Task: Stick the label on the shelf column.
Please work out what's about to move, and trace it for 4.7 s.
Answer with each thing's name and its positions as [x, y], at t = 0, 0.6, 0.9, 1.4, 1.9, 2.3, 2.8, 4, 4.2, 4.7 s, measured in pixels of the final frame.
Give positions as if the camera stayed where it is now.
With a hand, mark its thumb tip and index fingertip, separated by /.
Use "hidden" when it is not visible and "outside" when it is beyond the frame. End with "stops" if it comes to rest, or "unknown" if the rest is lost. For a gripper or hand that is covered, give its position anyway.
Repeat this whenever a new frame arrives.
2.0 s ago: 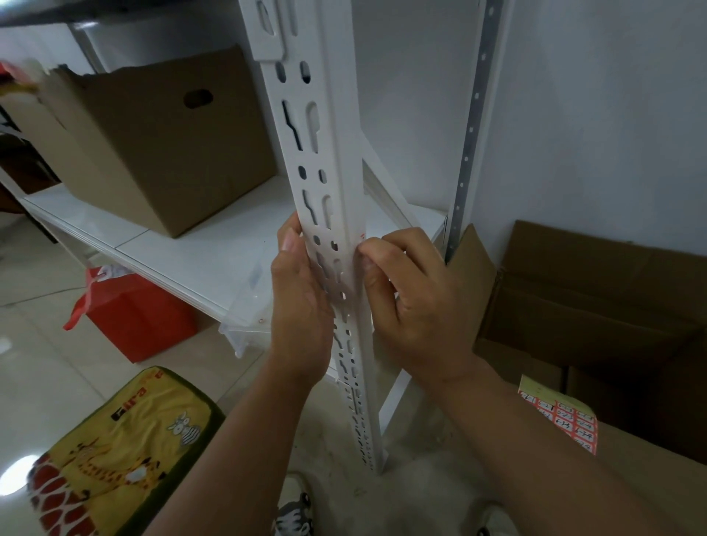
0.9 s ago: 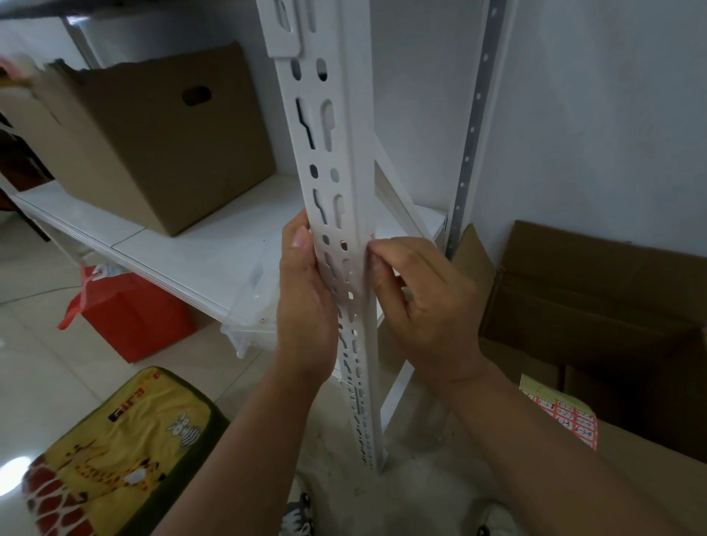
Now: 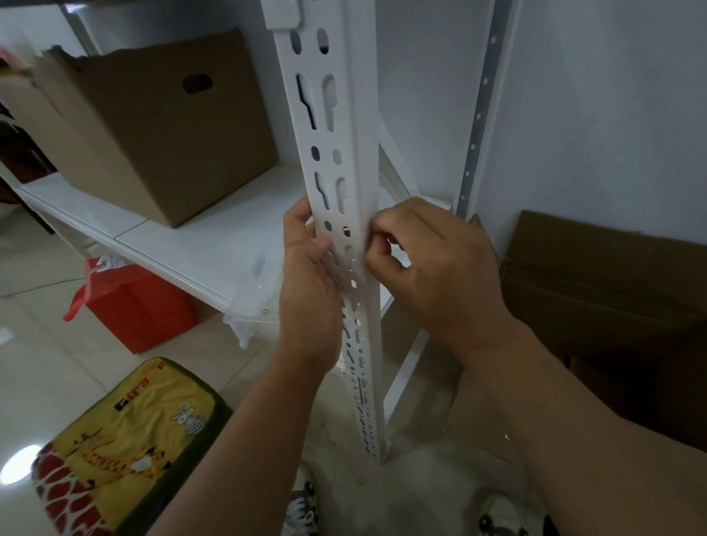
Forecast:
left hand: [326, 238]/[337, 193] [322, 237]/[336, 193] [326, 239]/[339, 197] [328, 240]/[336, 194] [331, 241]/[337, 195] [357, 252]/[324, 190] [408, 263]/[392, 252] [383, 263]/[386, 240] [390, 268]/[391, 239] [395, 265]/[399, 247]
right hand: [379, 225]/[379, 233] [379, 234]/[384, 219] [378, 235]/[377, 238] [380, 244]/[378, 248] [373, 236]/[370, 238] [401, 262]/[391, 272] [438, 254]/[402, 270] [457, 240]/[384, 263] [461, 240]/[385, 260] [458, 241]/[395, 270]

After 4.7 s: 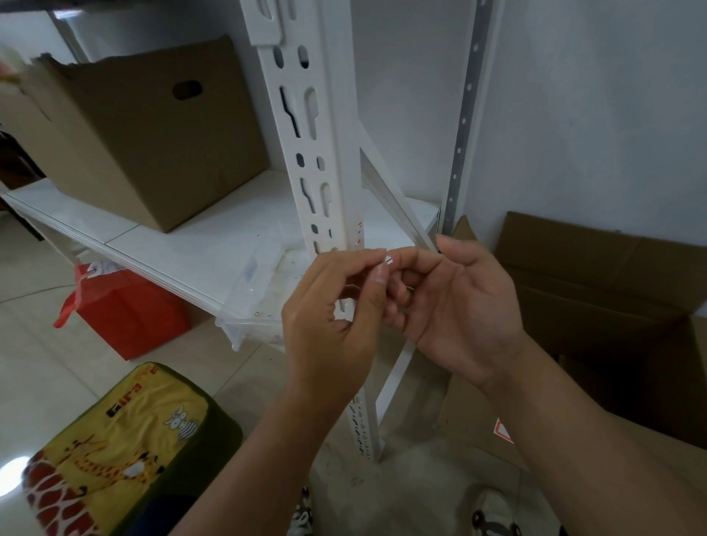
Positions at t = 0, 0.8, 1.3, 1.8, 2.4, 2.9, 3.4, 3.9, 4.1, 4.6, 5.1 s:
small red and white label scrap: [389, 261] [371, 260] hidden hidden hidden hidden hidden hidden hidden hidden hidden
left hand: [378, 266]/[381, 249] [359, 261]/[359, 255] [321, 250]/[339, 266] [268, 242]/[274, 272] [290, 270]/[286, 306] [333, 245]/[331, 221] [338, 244]/[326, 224] [334, 243]/[325, 226] [336, 244]/[328, 229] [343, 244]/[332, 232] [335, 243]/[333, 236]
right hand: [434, 242]/[378, 270] [407, 259]/[355, 274] [403, 256]/[357, 286] [408, 255]/[389, 277] [393, 250]/[387, 291] [368, 239]/[348, 238] [363, 242]/[353, 245] [367, 244]/[353, 240] [367, 244]/[356, 242] [362, 243]/[357, 244] [364, 243]/[363, 248]

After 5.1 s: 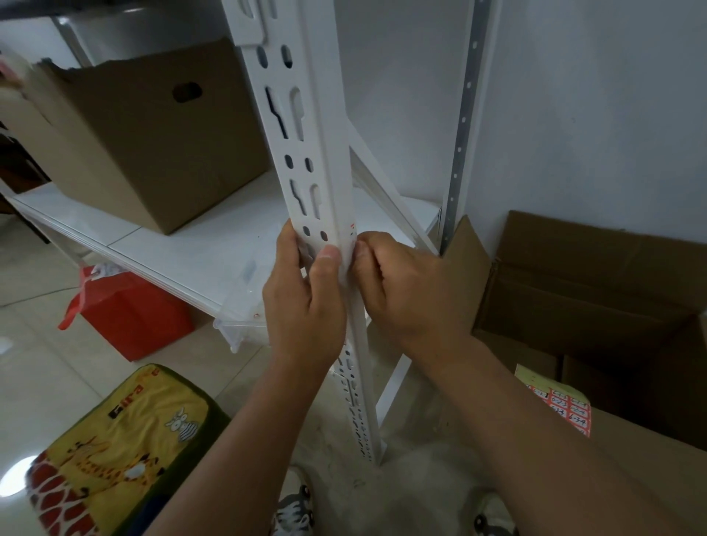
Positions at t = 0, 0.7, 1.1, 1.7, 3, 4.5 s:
left hand: [326, 245]/[326, 238] [329, 243]/[325, 230] [321, 247]/[326, 233] [320, 246]/[321, 221] [320, 243]/[328, 229] [320, 246]/[327, 237]
right hand: [356, 245]/[357, 250] [340, 258]/[361, 230] [336, 233]/[356, 224] [353, 243]/[361, 228] [350, 241]/[352, 229] [362, 231]/[358, 233]

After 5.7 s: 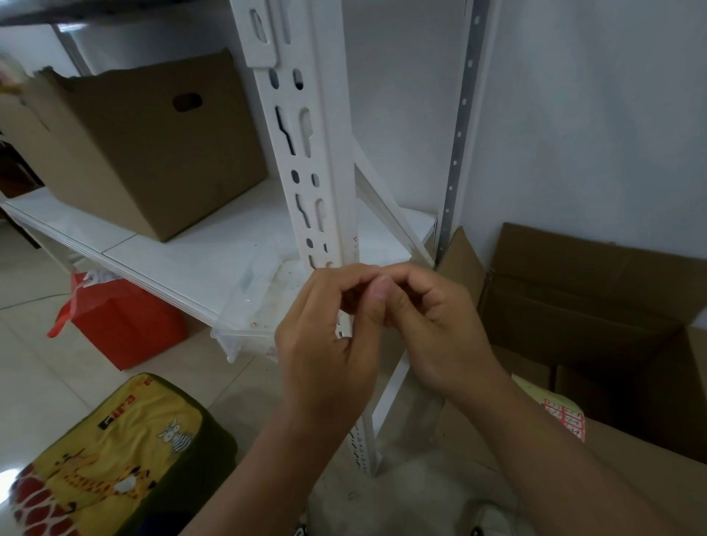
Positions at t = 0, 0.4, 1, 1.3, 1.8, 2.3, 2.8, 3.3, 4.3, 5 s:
left hand: [379, 281]/[377, 269] [379, 288]/[366, 289] [297, 257]/[313, 294] [287, 254]/[297, 254] [306, 263]/[329, 264] [306, 262]/[327, 261] [311, 264]/[330, 263] [304, 262]/[330, 264] [303, 262]/[334, 263] [301, 263]/[335, 271]
right hand: [376, 279]/[353, 281] [373, 281]/[381, 270] [387, 246]/[364, 283] [367, 247]/[365, 228] [361, 247]/[358, 237] [369, 261]/[364, 258] [359, 251]/[361, 242] [367, 259]/[367, 246] [366, 258]/[367, 253] [353, 252]/[359, 255]

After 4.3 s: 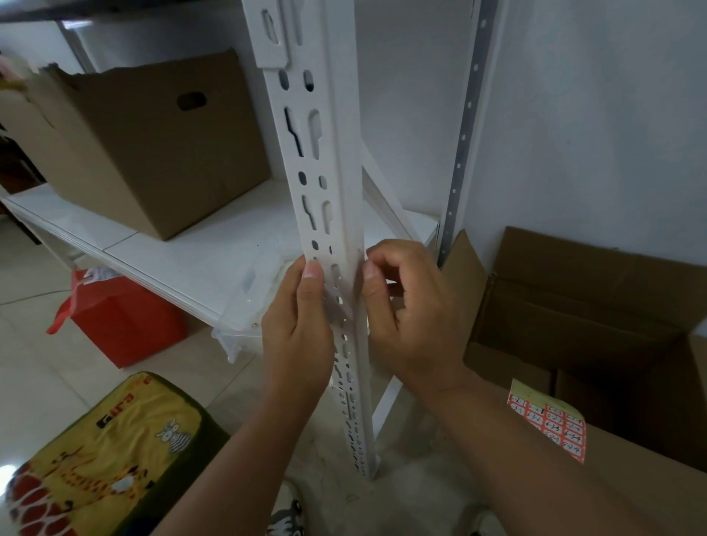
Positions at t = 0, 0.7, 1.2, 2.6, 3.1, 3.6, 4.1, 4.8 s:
small red and white label scrap: hidden hidden hidden [373, 265] [383, 268] [391, 266] hidden hidden
left hand: [308, 264]/[339, 265] [306, 265]/[339, 273] [302, 264]/[335, 279] [359, 277]/[334, 247] [366, 264]/[379, 259] [379, 271]/[390, 251] [292, 253]/[323, 301] [274, 289]/[274, 316]
right hand: [372, 261]/[372, 256] [359, 254]/[364, 258] [362, 254]/[366, 249] [393, 267]/[367, 265] [397, 272]/[361, 282] [384, 269]/[361, 298] [388, 253]/[388, 296] [368, 249]/[347, 270]

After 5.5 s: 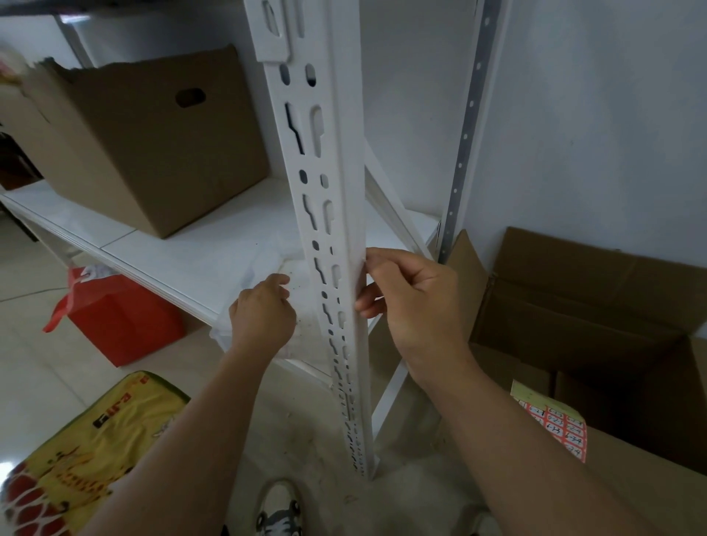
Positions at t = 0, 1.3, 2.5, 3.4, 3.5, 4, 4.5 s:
left hand: [278, 298]/[286, 280] [379, 277]/[381, 255] [271, 265]/[268, 286] [301, 241]/[346, 249] [303, 244]/[347, 245] [305, 247]/[355, 251] [307, 247]/[354, 249]
right hand: [373, 259]/[352, 259] [394, 283]/[379, 292] [373, 244]/[350, 275] [369, 248]/[348, 255] [368, 249]/[343, 255] stops

